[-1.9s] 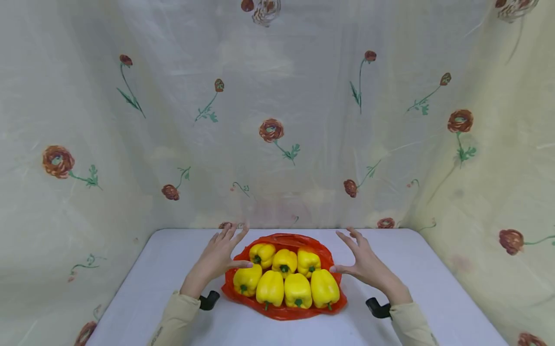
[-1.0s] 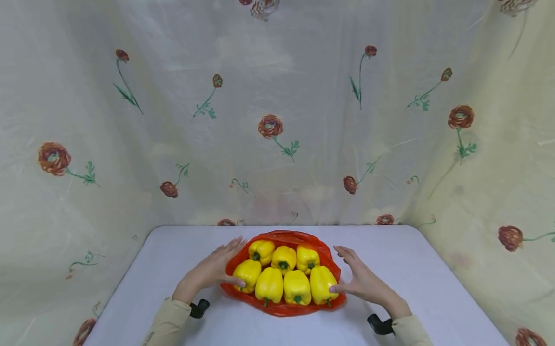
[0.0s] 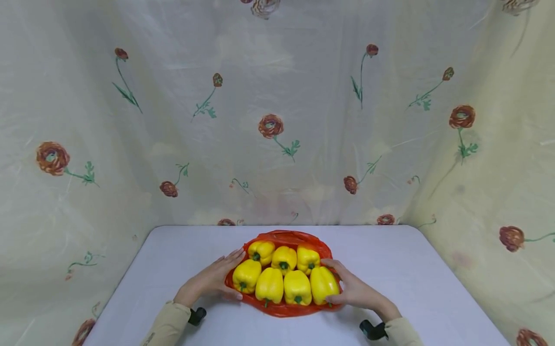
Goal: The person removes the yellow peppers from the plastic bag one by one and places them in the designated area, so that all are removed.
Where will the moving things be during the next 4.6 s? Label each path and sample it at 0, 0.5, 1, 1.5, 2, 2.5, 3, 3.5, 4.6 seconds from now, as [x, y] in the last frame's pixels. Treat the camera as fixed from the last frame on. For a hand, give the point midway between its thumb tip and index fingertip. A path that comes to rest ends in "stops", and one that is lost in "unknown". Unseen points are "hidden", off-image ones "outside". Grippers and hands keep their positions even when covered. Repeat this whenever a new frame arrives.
red plastic bag: [285, 273] [285, 273] [286, 274] [285, 279] [284, 287] [298, 282] [304, 274] [304, 272] [299, 276]
yellow bell pepper: [324, 285] [325, 285] [325, 287] [324, 293] [327, 300] [342, 293] [346, 285] [345, 284] [339, 289]
yellow bell pepper: [297, 287] [297, 287] [298, 289] [298, 296] [300, 304] [316, 297] [320, 287] [319, 285] [314, 292]
yellow bell pepper: [269, 285] [269, 285] [270, 286] [269, 294] [272, 304] [290, 299] [295, 287] [292, 286] [286, 293]
left hand: [253, 266] [253, 268] [255, 270] [252, 284] [253, 294] [268, 290] [273, 279] [273, 275] [268, 278]
right hand: [324, 271] [325, 274] [325, 275] [322, 281] [325, 286] [340, 280] [344, 272] [344, 271] [338, 276]

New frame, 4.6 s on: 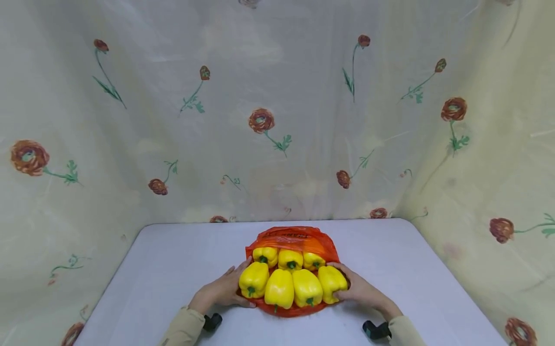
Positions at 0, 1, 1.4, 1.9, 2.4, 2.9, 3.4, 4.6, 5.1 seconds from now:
yellow bell pepper: [332, 284] [334, 283] [336, 281] [339, 276] [340, 267] [342, 261] [352, 246] [358, 244] [358, 248]
right hand: [331, 271] [333, 269] [335, 268] [338, 262] [339, 256] [341, 250] [352, 237] [357, 235] [357, 239]

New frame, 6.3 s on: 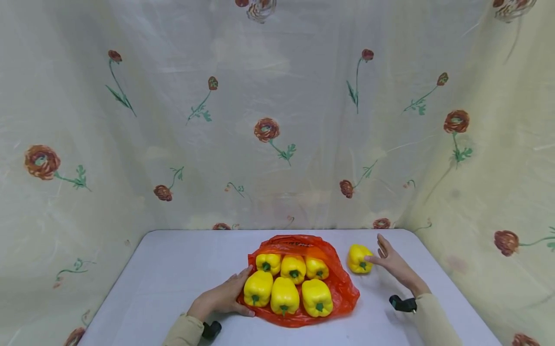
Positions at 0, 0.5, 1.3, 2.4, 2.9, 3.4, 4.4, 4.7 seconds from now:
yellow bell pepper: [317, 298] [317, 298] [317, 298] [315, 297] [315, 296] [314, 294] [317, 282] [322, 275]
right hand: [371, 240] [363, 238] [333, 260] [318, 284] [318, 283] [317, 281] [320, 270] [325, 264]

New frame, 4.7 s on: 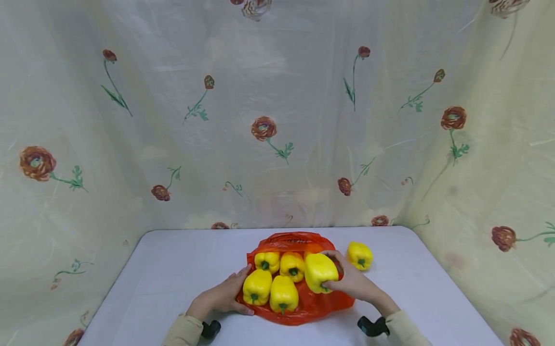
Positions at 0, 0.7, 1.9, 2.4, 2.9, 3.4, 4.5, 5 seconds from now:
yellow bell pepper: [321, 273] [344, 254] [376, 246] [383, 249] [393, 250] [392, 259] [381, 264] [381, 263]
right hand: [324, 261] [346, 245] [377, 237] [385, 241] [395, 241] [395, 248] [383, 252] [385, 248]

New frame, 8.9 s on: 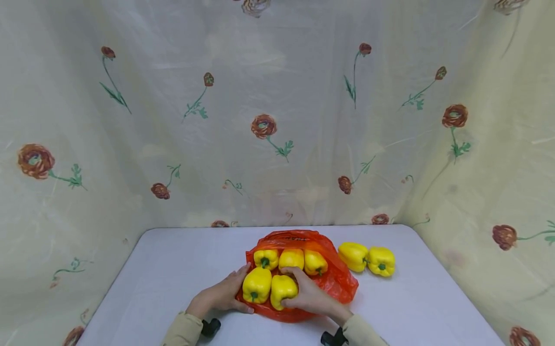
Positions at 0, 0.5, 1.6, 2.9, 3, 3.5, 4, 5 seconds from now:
yellow bell pepper: [284, 292] [284, 296] [288, 294] [344, 263] [352, 259] [393, 252] [411, 256] [409, 273]
right hand: [286, 278] [287, 283] [291, 281] [344, 253] [352, 251] [390, 243] [407, 246] [409, 261]

